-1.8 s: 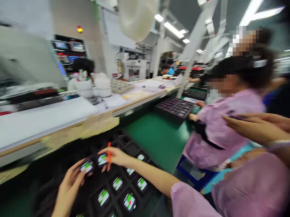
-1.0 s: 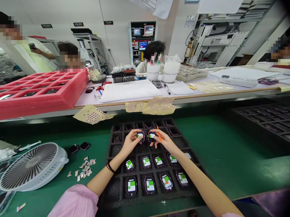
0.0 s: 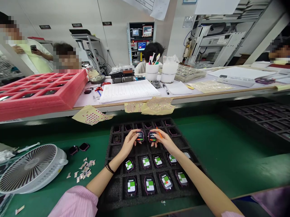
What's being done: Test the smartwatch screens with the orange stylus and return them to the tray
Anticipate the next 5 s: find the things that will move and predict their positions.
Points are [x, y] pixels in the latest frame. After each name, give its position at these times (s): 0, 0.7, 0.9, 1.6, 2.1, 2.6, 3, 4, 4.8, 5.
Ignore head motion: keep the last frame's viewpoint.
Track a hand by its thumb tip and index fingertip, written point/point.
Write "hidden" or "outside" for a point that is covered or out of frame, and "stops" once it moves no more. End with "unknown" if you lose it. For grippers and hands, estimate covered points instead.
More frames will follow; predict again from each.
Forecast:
right hand: [154, 134]/[150, 132] [152, 138]/[149, 131] [152, 136]/[150, 131] [151, 140]/[149, 131] [153, 135]/[151, 134] [153, 134]/[151, 133] [153, 135]/[152, 134] [154, 134]/[152, 131] [152, 137]/[150, 130] [151, 140]/[150, 130]

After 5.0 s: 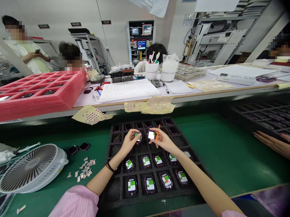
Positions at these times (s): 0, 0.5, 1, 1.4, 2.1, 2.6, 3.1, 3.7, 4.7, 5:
orange stylus: [158, 133] [161, 132] [159, 133] [161, 132] [162, 131] [160, 132] [160, 132] [159, 132] [151, 137] [151, 137]
purple smartwatch: [137, 137] [142, 134] [140, 134] [139, 134] [139, 135] [139, 135] [139, 135] [138, 134] [146, 141] [142, 143]
purple smartwatch: [152, 135] [155, 134] [153, 134] [157, 135] [158, 134] [156, 135] [156, 135] [153, 133] [152, 140] [146, 141]
left hand: [141, 134]/[139, 133] [142, 137]/[142, 128] [142, 137]/[140, 129] [141, 135]/[140, 129] [141, 135]/[140, 130] [141, 135]/[140, 130] [141, 135]/[140, 130] [141, 135]/[140, 130] [150, 147]/[149, 136] [143, 144]/[148, 138]
right hand: [151, 139]/[150, 130] [155, 132]/[152, 130] [153, 135]/[151, 129] [155, 132]/[153, 130] [155, 132]/[155, 130] [155, 132]/[153, 130] [154, 133]/[153, 131] [154, 135]/[151, 128] [150, 136]/[146, 134] [146, 140]/[143, 133]

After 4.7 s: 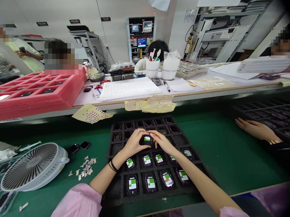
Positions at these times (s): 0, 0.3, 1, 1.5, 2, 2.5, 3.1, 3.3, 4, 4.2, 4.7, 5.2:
orange stylus: [152, 135] [152, 135] [157, 137] [157, 136] [168, 129] [166, 133] [168, 135] [166, 136] [168, 133] [157, 137] [158, 135] [162, 134]
purple smartwatch: [147, 140] [144, 141] [144, 141] [145, 141] [141, 137] [142, 139] [143, 140] [142, 140] [142, 139] [143, 139] [141, 138] [142, 136]
purple smartwatch: [153, 139] [148, 139] [151, 139] [151, 140] [147, 136] [147, 137] [148, 138] [148, 139] [147, 137] [148, 137] [147, 137] [152, 135]
left hand: [151, 146]/[150, 134] [144, 142]/[149, 136] [148, 144]/[149, 133] [149, 145]/[150, 134] [147, 142]/[146, 130] [147, 144]/[146, 131] [147, 145]/[148, 133] [147, 145]/[148, 133] [147, 144]/[147, 133] [148, 144]/[148, 133] [150, 144]/[148, 131] [148, 140]/[145, 128]
right hand: [151, 134]/[147, 132] [148, 139]/[144, 131] [155, 145]/[146, 135] [152, 147]/[145, 135] [170, 122]/[159, 127] [169, 126]/[160, 135] [167, 128]/[158, 139] [165, 129]/[157, 139] [163, 130]/[158, 136] [148, 141]/[156, 139] [150, 138]/[158, 137] [154, 133]/[160, 136]

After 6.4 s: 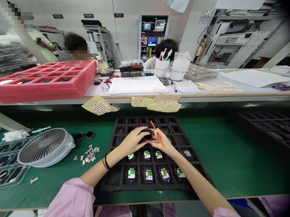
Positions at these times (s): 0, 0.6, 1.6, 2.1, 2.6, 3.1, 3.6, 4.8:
orange stylus: [157, 133] [158, 133] [159, 134] [158, 133] [159, 133] [159, 132] [161, 132] [171, 134]
purple smartwatch: hidden hidden hidden hidden hidden hidden [140, 134] [133, 141]
purple smartwatch: [148, 134] [149, 134] [149, 135] [151, 135] [151, 135] [151, 134] [151, 134] [154, 130]
left hand: [146, 142]/[149, 135] [148, 140]/[149, 140] [135, 119]/[135, 118] [146, 141]/[149, 139] [148, 143]/[150, 140] [148, 141]/[149, 140] [144, 134]/[146, 129] [120, 152]/[120, 149]
right hand: [149, 143]/[157, 137] [150, 142]/[157, 138] [152, 142]/[157, 138] [151, 144]/[158, 139] [151, 144]/[158, 138] [152, 142]/[159, 137] [154, 137]/[159, 136] [166, 133]/[165, 136]

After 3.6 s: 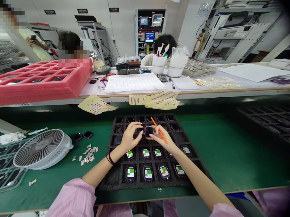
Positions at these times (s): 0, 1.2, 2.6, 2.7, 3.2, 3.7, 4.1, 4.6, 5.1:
orange stylus: [159, 130] [170, 131] hidden hidden [162, 129] stops
purple smartwatch: [138, 133] [132, 140] hidden hidden hidden hidden hidden hidden hidden
purple smartwatch: hidden [116, 153] [144, 133] stops
purple smartwatch: hidden [166, 139] [161, 130] [160, 131] [157, 131] stops
left hand: [142, 133]/[144, 128] [119, 152]/[118, 149] [148, 140]/[144, 129] [148, 140]/[144, 130] [146, 139]/[144, 129] [146, 139]/[143, 129] [147, 135]/[145, 128] [145, 134]/[146, 128] [144, 131]/[146, 129]
right hand: [152, 135]/[157, 135] [165, 131]/[164, 133] [156, 135]/[157, 128] [155, 135]/[156, 128] [155, 138]/[154, 126] [154, 138]/[152, 126] [153, 138]/[153, 127] [157, 131]/[155, 124] [158, 131]/[154, 125]

